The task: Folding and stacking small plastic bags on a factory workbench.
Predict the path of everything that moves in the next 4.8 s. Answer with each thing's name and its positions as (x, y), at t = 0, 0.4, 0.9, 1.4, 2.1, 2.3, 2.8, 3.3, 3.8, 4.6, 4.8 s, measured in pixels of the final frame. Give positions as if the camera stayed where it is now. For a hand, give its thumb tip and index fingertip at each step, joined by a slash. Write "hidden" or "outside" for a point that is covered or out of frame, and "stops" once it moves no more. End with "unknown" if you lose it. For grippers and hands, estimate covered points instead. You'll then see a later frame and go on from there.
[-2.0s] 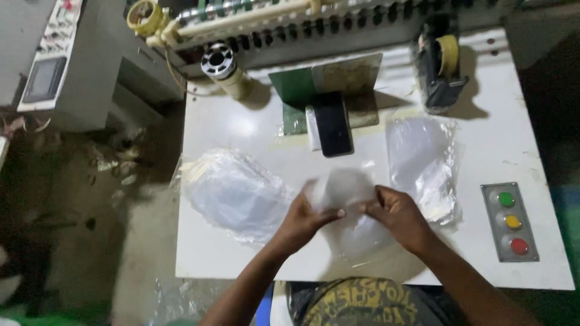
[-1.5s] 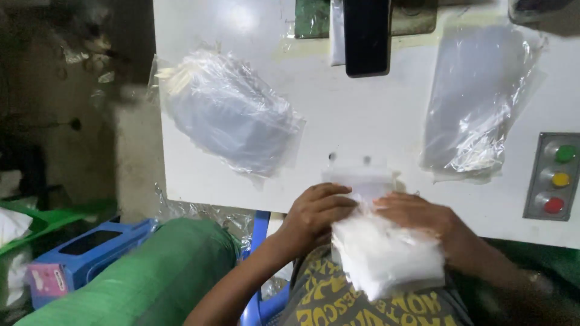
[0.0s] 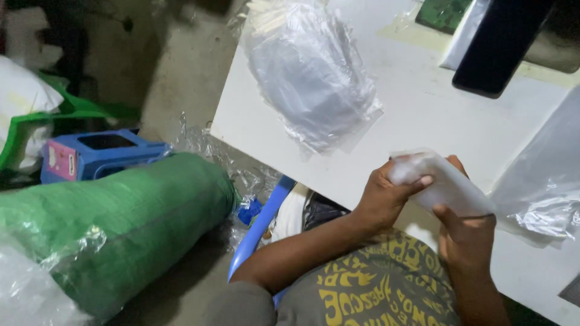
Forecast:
stack of clear plastic bags: (441, 184) (455, 196) (395, 196) (471, 188) (440, 180) (428, 178) (421, 180) (420, 185) (411, 211) (469, 142) (447, 159)
left hand: (431, 181)/(428, 161) (335, 136)/(325, 133) (408, 206)/(413, 190) (450, 190)/(458, 187) (442, 190)/(453, 150) (433, 191)/(445, 150) (430, 186)/(447, 150) (424, 182)/(436, 146) (421, 200)/(425, 199) (464, 159)/(525, 147) (439, 178)/(471, 176)
right hand: (436, 207)/(452, 162) (453, 207)/(462, 187) (392, 219)/(387, 184) (496, 208)/(492, 179) (481, 172)/(450, 172) (480, 173)/(469, 169) (409, 206)/(428, 170) (450, 183)/(468, 159) (436, 201)/(434, 209) outside outside

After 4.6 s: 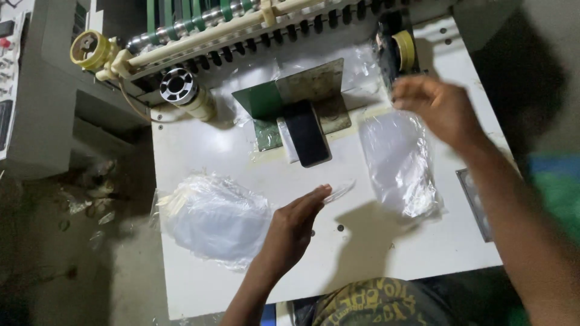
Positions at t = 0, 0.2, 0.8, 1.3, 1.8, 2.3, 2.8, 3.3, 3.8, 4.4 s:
stack of clear plastic bags: (333, 194) (343, 208) (354, 210) (381, 241) (375, 240) stops
stack of clear plastic bags: (401, 165) (401, 165) (401, 165) (401, 165) (396, 164) (372, 146) (365, 284) (356, 293) (357, 211) (334, 267)
left hand: (318, 212)/(328, 188) (331, 228)/(344, 213) (358, 230)/(365, 221) (365, 230)/(372, 219) (359, 170)/(353, 164) (374, 182)/(355, 173) (335, 288)/(341, 308) (335, 314)/(325, 268) (322, 232)/(298, 208) (255, 241)/(244, 238)
right hand: (397, 108)/(396, 92) (419, 50)/(409, 76) (390, 144)/(384, 134) (387, 229)/(408, 202) (407, 152)/(414, 146) (373, 171)/(386, 165) (389, 288)/(387, 283) (373, 290)/(351, 294) (364, 218)/(365, 208) (336, 274)/(328, 263)

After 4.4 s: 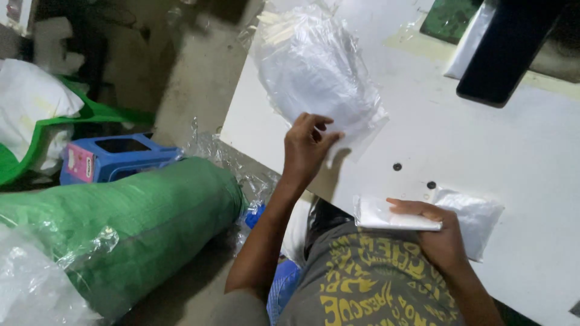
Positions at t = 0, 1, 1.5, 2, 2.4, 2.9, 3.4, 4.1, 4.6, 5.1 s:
stack of clear plastic bags: (397, 216) (493, 209) (482, 239) (533, 227) (482, 193) (464, 183) (464, 186) (448, 185) (434, 218) (462, 204)
left hand: (341, 136)/(332, 126) (420, 193)/(432, 194) (437, 183)/(432, 181) (465, 208)/(494, 180) (496, 194)/(504, 182) (476, 237)/(502, 223) (451, 197)/(459, 151) (427, 185)/(438, 148) (435, 206)/(432, 199) (467, 191)/(476, 178)
right hand: (395, 224)/(395, 209) (498, 212)/(504, 201) (477, 231)/(463, 209) (515, 233)/(510, 218) (472, 200)/(493, 200) (501, 203)/(472, 190) (520, 191)/(532, 166) (467, 186)/(487, 164) (446, 207)/(438, 205) (476, 196)/(468, 194)

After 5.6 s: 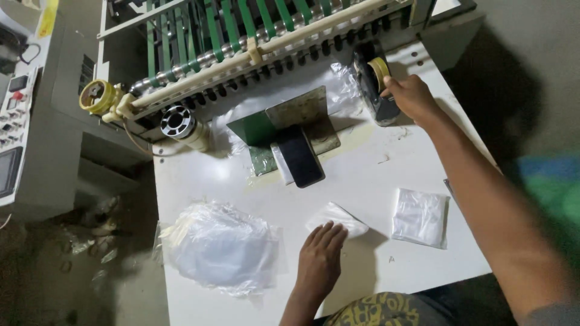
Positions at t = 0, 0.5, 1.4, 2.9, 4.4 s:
stack of clear plastic bags: (337, 221) (349, 222) (419, 212) hidden hidden
left hand: (338, 241)/(347, 228) (348, 240)/(358, 229) (402, 207)/(383, 194) unknown
right hand: (387, 76)/(383, 95) (392, 139)/(388, 141) (435, 226)/(451, 216) (388, 172)/(377, 166) (336, 62)/(341, 81)

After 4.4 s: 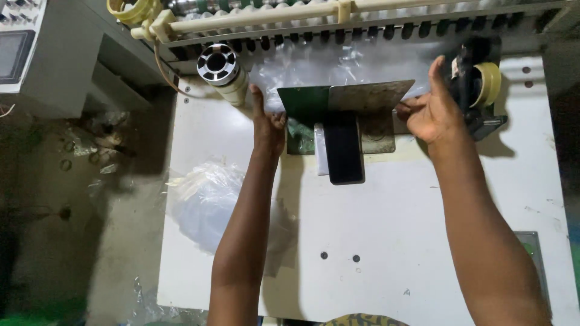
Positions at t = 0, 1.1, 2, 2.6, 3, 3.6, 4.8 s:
stack of clear plastic bags: hidden (322, 205) outside outside (349, 307) (367, 272) (358, 247)
left hand: (249, 81)/(271, 86) (317, 219)/(303, 202) outside/(354, 321) outside (339, 298)/(337, 289) (318, 269)/(311, 240) (297, 268)/(296, 267)
right hand: (438, 58)/(421, 78) (448, 284)/(439, 226) outside outside (369, 308)/(357, 306) (376, 285)/(369, 264) (363, 255)/(362, 233)

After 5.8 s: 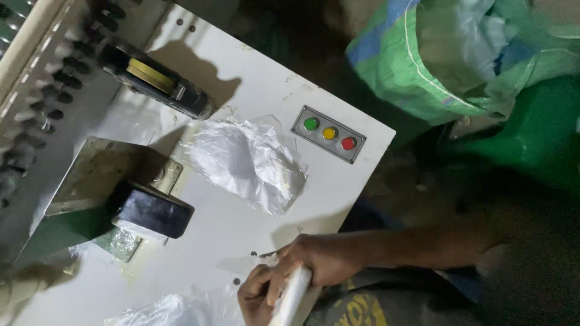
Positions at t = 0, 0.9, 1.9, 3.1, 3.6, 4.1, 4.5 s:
stack of clear plastic bags: (292, 294) (206, 261) (255, 237) (258, 258) (280, 264) (285, 264) (250, 270)
left hand: (282, 277)/(282, 275) (252, 247)/(244, 247) (190, 325)/(171, 312) (256, 253)/(216, 250) (270, 259)/(264, 262) (260, 260)/(262, 261) (226, 279)/(234, 289)
right hand: (306, 289)/(270, 295) (254, 258)/(244, 249) (256, 216)/(250, 215) (248, 243)/(227, 235) (268, 252)/(271, 257) (274, 246)/(277, 250) (236, 241)/(225, 237)

